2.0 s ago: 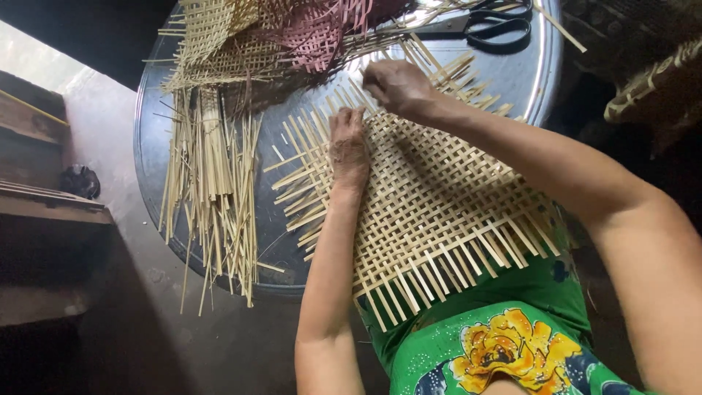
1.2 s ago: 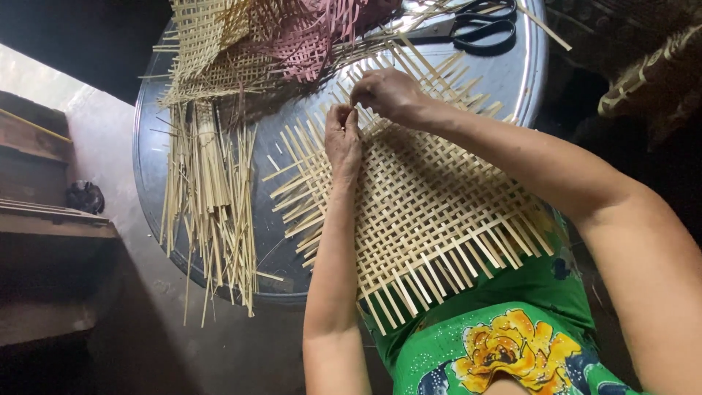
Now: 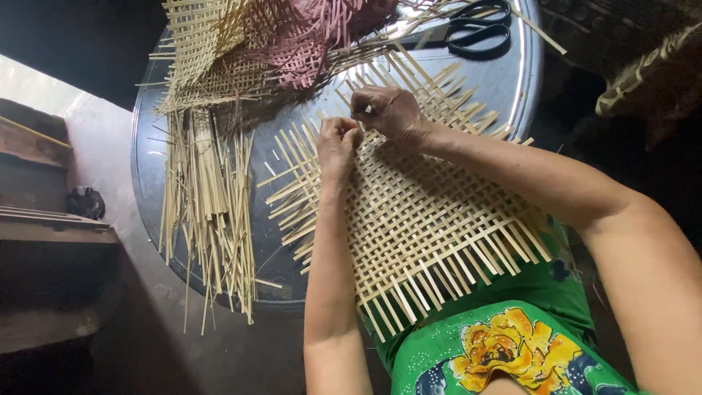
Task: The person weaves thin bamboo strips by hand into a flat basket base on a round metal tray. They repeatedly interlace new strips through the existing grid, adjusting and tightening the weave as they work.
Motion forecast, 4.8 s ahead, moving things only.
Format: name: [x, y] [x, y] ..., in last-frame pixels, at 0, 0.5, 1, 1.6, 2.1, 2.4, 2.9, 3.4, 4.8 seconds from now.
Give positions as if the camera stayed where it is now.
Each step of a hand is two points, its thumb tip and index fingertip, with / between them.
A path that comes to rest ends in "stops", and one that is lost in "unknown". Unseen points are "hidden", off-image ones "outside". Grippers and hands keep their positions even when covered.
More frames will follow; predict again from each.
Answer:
left hand: [360, 132]/[357, 130] [352, 133]/[354, 129] [351, 137]/[350, 133] [352, 136]/[349, 128] [352, 134]/[347, 131] [352, 136]/[350, 132] [374, 129]/[372, 122] [357, 122]/[357, 123] [350, 120]/[349, 119]
right hand: [355, 115]/[344, 105] [364, 118]/[365, 119] [351, 124]/[352, 106] [354, 119]/[354, 105] [356, 126]/[361, 124] [353, 121]/[357, 120] [391, 130]/[391, 134] [363, 105]/[358, 111] [364, 130]/[367, 125]

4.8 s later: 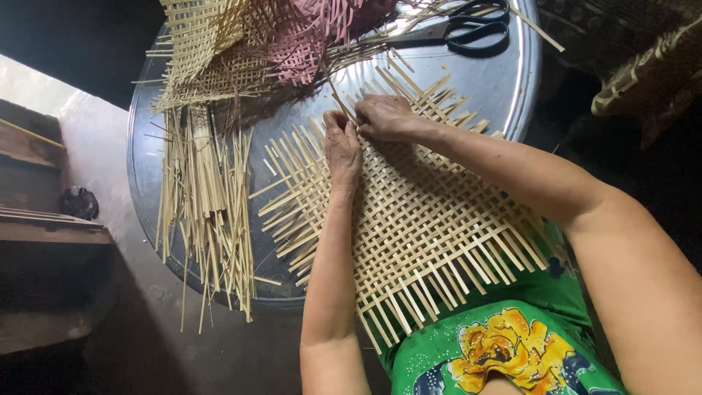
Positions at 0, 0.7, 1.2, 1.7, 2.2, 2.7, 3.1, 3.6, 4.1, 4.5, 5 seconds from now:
left hand: [348, 119]/[347, 118] [353, 121]/[351, 125] [363, 134]/[356, 128] [385, 121]/[383, 111] [374, 107]/[374, 113] [368, 107]/[368, 112] stops
right hand: [361, 129]/[365, 125] [355, 125]/[358, 117] [379, 119]/[379, 111] [397, 117]/[392, 117] [381, 120]/[384, 118] [373, 108]/[376, 103] [369, 113]/[370, 112] [376, 123]/[378, 118] [373, 119]/[374, 117] [372, 127]/[373, 125] [370, 124]/[372, 124]

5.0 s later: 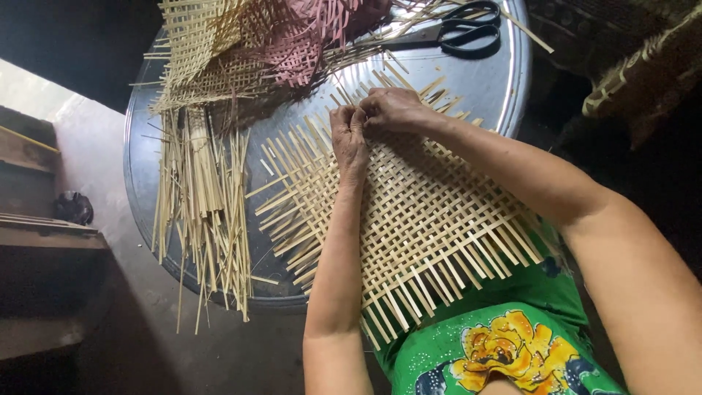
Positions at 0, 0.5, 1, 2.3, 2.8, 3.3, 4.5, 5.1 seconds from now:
left hand: [359, 106]/[361, 113] [359, 107]/[363, 113] [359, 108]/[366, 113] [368, 125]/[361, 112] [374, 124]/[373, 114] [389, 113]/[384, 108] [379, 100]/[379, 106] [380, 109]/[379, 112]
right hand: [366, 125]/[368, 124] [370, 121]/[369, 116] [357, 106]/[355, 105] [367, 100]/[362, 89] [388, 117]/[388, 115] [399, 106]/[391, 110] [385, 113]/[386, 112] [383, 108]/[384, 103]

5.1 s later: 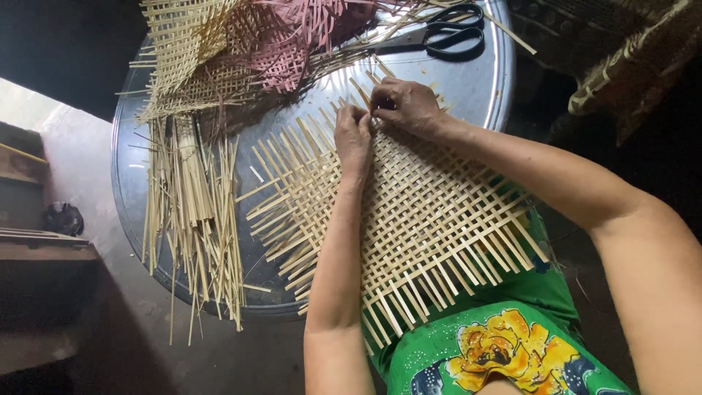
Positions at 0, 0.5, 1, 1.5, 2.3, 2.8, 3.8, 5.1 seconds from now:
left hand: [370, 113]/[369, 116] [376, 117]/[375, 119] [391, 114]/[397, 100] [382, 93]/[384, 96] [379, 93]/[381, 102] [375, 97]/[377, 102] [383, 113]/[382, 103] [392, 87]/[389, 89]
right hand: [373, 112]/[373, 107] [390, 107]/[391, 104] [401, 106]/[401, 97] [390, 101]/[388, 103] [382, 102]/[388, 100] [383, 103]/[389, 99] [404, 93]/[409, 90] [392, 96]/[398, 95]

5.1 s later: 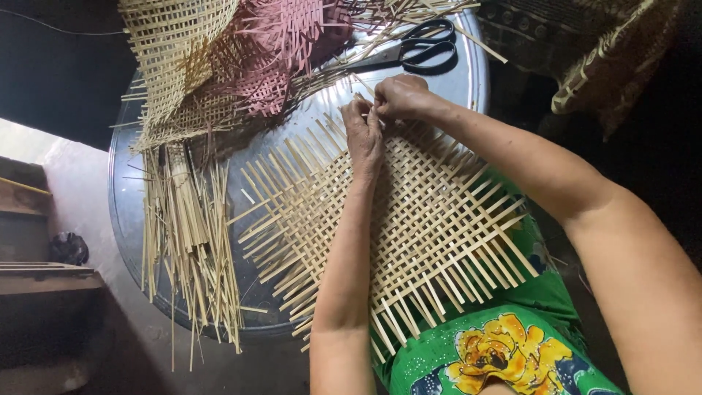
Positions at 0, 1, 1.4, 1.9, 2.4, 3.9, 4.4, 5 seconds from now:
left hand: [372, 106]/[371, 108] [372, 111]/[373, 118] [381, 119]/[378, 118] [334, 140]/[333, 141] [321, 194]/[307, 176] [302, 198]/[298, 192] [302, 204]/[299, 192] [284, 206]/[289, 196]
right hand: [376, 113]/[382, 111] [374, 109]/[378, 103] [386, 103]/[390, 100] [390, 102]/[388, 101] [358, 151]/[358, 143] [333, 178]/[320, 162] [334, 180]/[325, 165] [327, 191]/[317, 171]

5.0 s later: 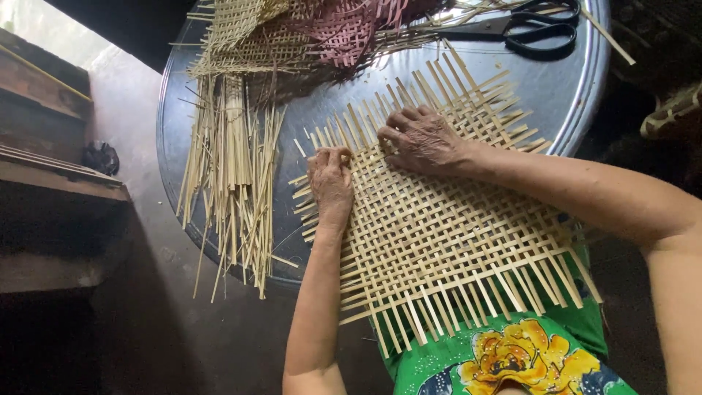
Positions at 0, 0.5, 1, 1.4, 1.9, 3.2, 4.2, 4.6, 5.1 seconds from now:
left hand: [340, 166]/[349, 157] [344, 173]/[347, 163] [343, 168]/[345, 160] [339, 160]/[342, 154] [344, 156]/[340, 153] [343, 149]/[337, 154] [317, 151]/[322, 147] [316, 148]/[315, 145] [319, 153]/[314, 147]
right hand: [389, 159]/[384, 136] [380, 161]/[375, 146] [381, 157]/[377, 147] [359, 147]/[362, 147] [352, 153]/[359, 148] [350, 137]/[353, 127] [390, 140]/[385, 136] [381, 142]/[375, 137] [346, 174]/[342, 169]

